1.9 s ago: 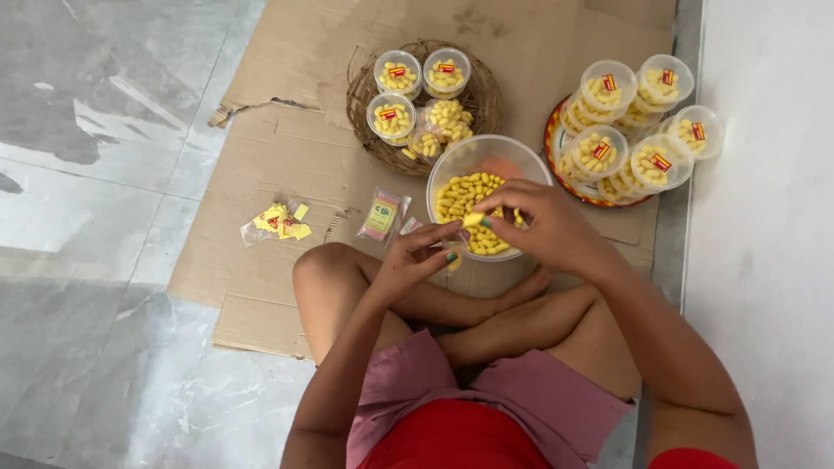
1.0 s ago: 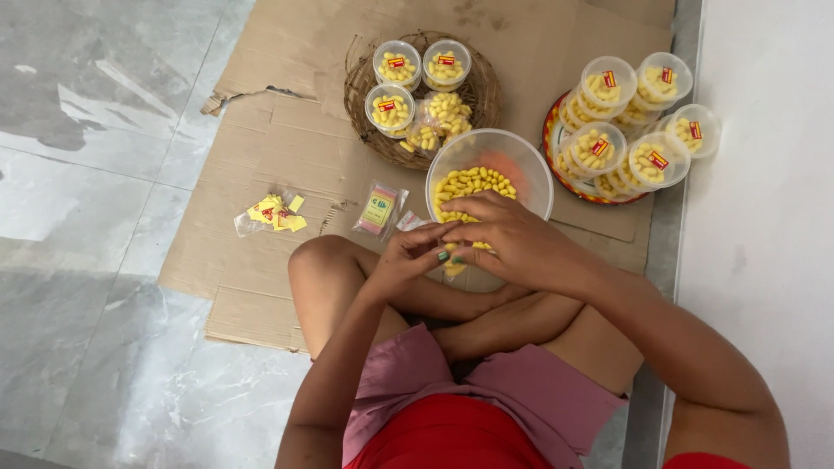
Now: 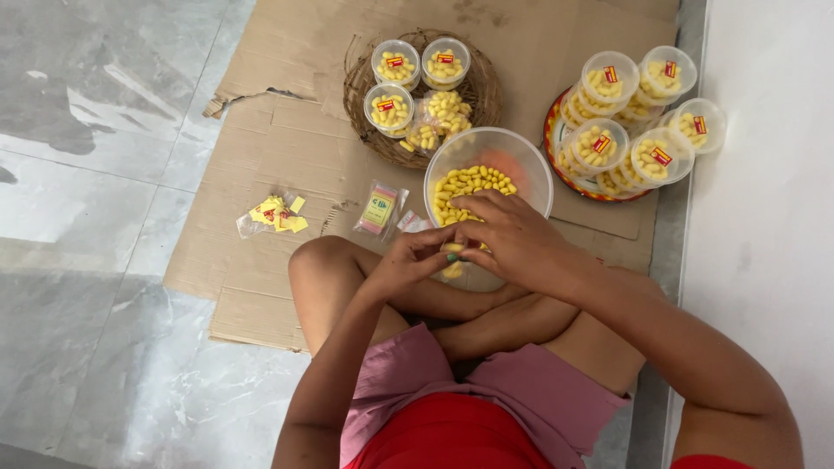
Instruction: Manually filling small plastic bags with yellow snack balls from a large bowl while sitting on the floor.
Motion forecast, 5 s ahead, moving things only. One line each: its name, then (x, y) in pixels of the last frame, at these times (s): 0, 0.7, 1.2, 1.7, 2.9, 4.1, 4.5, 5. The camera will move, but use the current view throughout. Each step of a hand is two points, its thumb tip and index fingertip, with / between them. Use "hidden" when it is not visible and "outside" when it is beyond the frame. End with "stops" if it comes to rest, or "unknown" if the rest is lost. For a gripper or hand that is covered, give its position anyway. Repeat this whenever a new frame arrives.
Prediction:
small clear zip bag: (452, 262) (442, 261) (452, 253) (452, 247) (428, 227) (424, 233) (430, 241) (442, 251)
few yellow snack balls: hidden hidden hidden hidden hidden (452, 184) (459, 173) (455, 232)
left hand: (453, 264)/(459, 231) (447, 237)/(467, 221) (447, 243)/(466, 222) (449, 257)/(456, 227) (427, 233)/(435, 211) (423, 233)/(433, 213) (428, 241)/(440, 219) (438, 255)/(449, 233)
right hand: (461, 256)/(468, 242) (458, 255)/(460, 251) (465, 244)/(461, 245) (464, 241)/(462, 246) (463, 179)/(457, 177) (459, 191)/(454, 185) (468, 182)/(463, 168) (466, 231)/(451, 228)

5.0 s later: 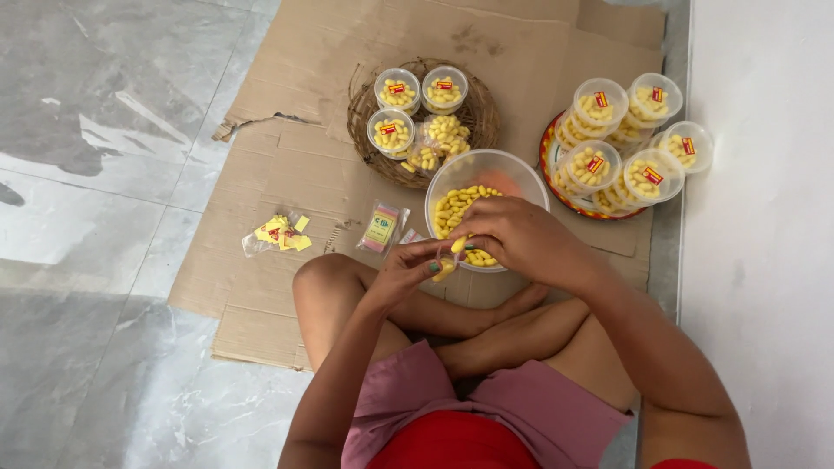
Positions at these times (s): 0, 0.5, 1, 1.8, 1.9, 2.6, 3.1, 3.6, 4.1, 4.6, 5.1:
small clear zip bag: (446, 263) (444, 264) (443, 266) (454, 257) (455, 253) (466, 257) (465, 256) stops
few yellow snack balls: (459, 244) (447, 255) (445, 258) hidden hidden hidden hidden hidden hidden hidden hidden
left hand: (441, 267)/(452, 246) (441, 265)/(451, 246) (441, 258)/(454, 245) (452, 249)/(451, 241) (449, 245)/(450, 240) (455, 248)/(456, 247) (462, 250)/(462, 248) (458, 247)/(454, 245) (449, 252)/(446, 253) (457, 269)/(455, 255) (462, 266)/(460, 239)
right hand: (469, 243)/(454, 240) (459, 250)/(459, 253) (456, 264)/(454, 255) (472, 248)/(468, 240) (471, 255)/(467, 228) (479, 256)/(478, 252) (473, 256)/(471, 249) (471, 253)/(471, 250) (476, 254)/(476, 257) (479, 250)/(480, 251) (471, 252)/(472, 250)

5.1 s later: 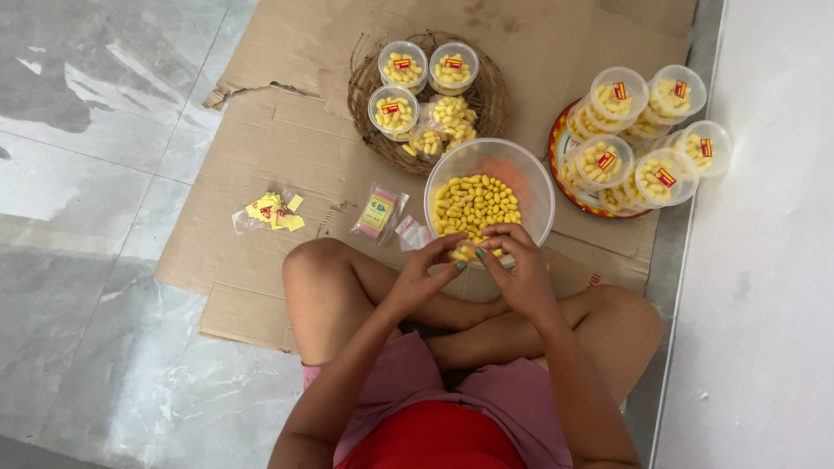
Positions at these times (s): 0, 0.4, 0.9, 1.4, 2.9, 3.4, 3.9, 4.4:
small clear zip bag: (467, 251) (465, 248) (461, 246) (463, 247) (475, 233) (413, 138) (435, 102) (437, 101)
left hand: (467, 265)/(466, 236) (465, 249)/(463, 245) (450, 240)/(447, 241) (453, 236)/(453, 225) (447, 227)/(448, 227) (397, 151)/(394, 145) (423, 100)/(420, 94) (423, 108)/(417, 94)
right hand: (478, 252)/(479, 249) (474, 251)/(473, 247) (475, 248)/(478, 247) (478, 246)/(477, 242) (497, 228)/(494, 226) (482, 226)/(478, 220) (468, 229)/(467, 228) (468, 234)/(467, 227)

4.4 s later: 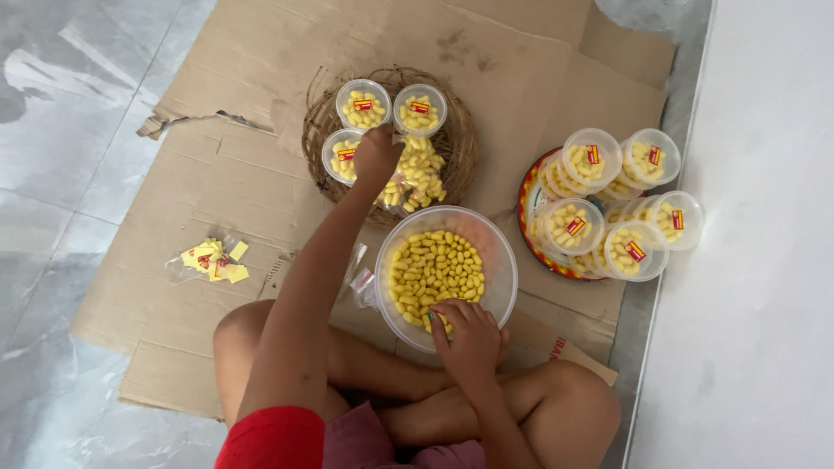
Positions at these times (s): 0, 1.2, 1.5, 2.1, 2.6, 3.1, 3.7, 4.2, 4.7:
bunch of empty clear zip bags: (365, 288) (365, 288) (365, 288) (379, 306) (355, 332) (325, 328) (335, 310) (340, 289) (358, 291)
left hand: (398, 148)/(393, 132) (386, 285)/(385, 272) (381, 280)/(384, 278) (377, 278)/(378, 281) (373, 296)/(366, 298) (363, 294)/(354, 296) (367, 289)/(357, 293) (345, 270)/(350, 272) (356, 289)/(341, 253)
right hand: (435, 319)/(435, 309) (459, 300)/(459, 298) (460, 300)/(461, 299) (464, 301)/(465, 302) (449, 310)/(445, 301) (368, 323)/(368, 312) (369, 312)/(372, 310) (385, 306)/(388, 303) (384, 301)/(390, 300)

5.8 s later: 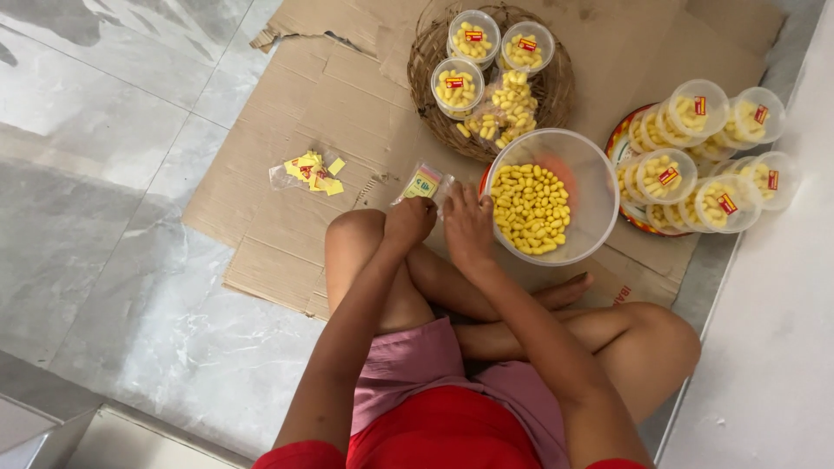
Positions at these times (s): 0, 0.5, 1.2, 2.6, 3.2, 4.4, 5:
small clear zip bag: hidden hidden (455, 214) (511, 266) (529, 247) (535, 269) (538, 270)
bunch of empty clear zip bags: (444, 205) (446, 212) (450, 225) stops
left hand: (430, 211)/(430, 211) (415, 194)/(417, 185) (433, 217)/(424, 179) (488, 261)/(518, 245) (523, 271)/(533, 262) stops
right hand: (449, 211)/(449, 202) (442, 199)/(444, 205) (465, 218)/(466, 209) (517, 263)/(506, 272) (523, 261)/(533, 269) (541, 279)/(537, 277) (537, 282)/(543, 276)

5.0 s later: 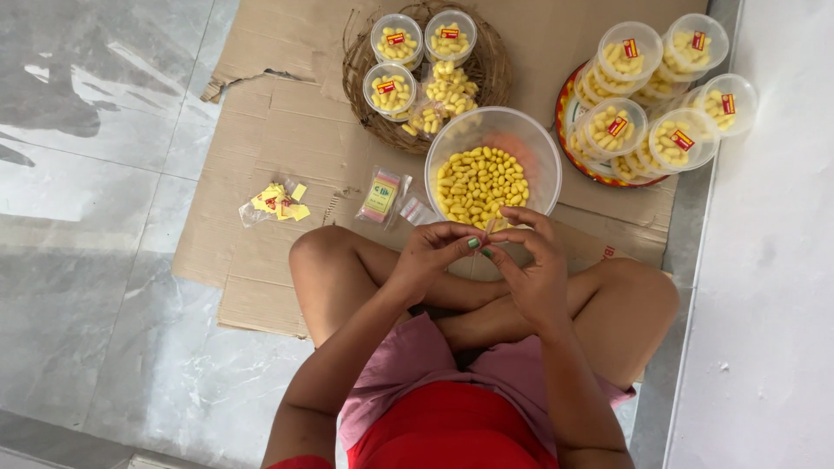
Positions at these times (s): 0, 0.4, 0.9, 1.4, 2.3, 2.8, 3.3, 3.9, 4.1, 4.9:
small clear zip bag: (487, 233) (488, 234) (484, 242) (490, 242) (486, 251) (487, 251) (487, 257) (483, 255) (484, 248) (482, 239)
left hand: (477, 241)/(482, 232) (480, 241)/(483, 234) (479, 240)/(483, 238) (484, 243)/(492, 227) (482, 247)/(479, 211) (481, 252)/(479, 211) (475, 250)/(472, 212) (474, 253)/(465, 206) (477, 249)/(466, 203) (469, 243)/(476, 237)
right hand: (485, 245)/(490, 238) (484, 244)/(488, 237) (490, 247)/(486, 245) (491, 249)/(488, 243) (493, 249)/(490, 256) (496, 250)/(488, 249) (499, 254)/(492, 256) (490, 250)/(488, 249) stops

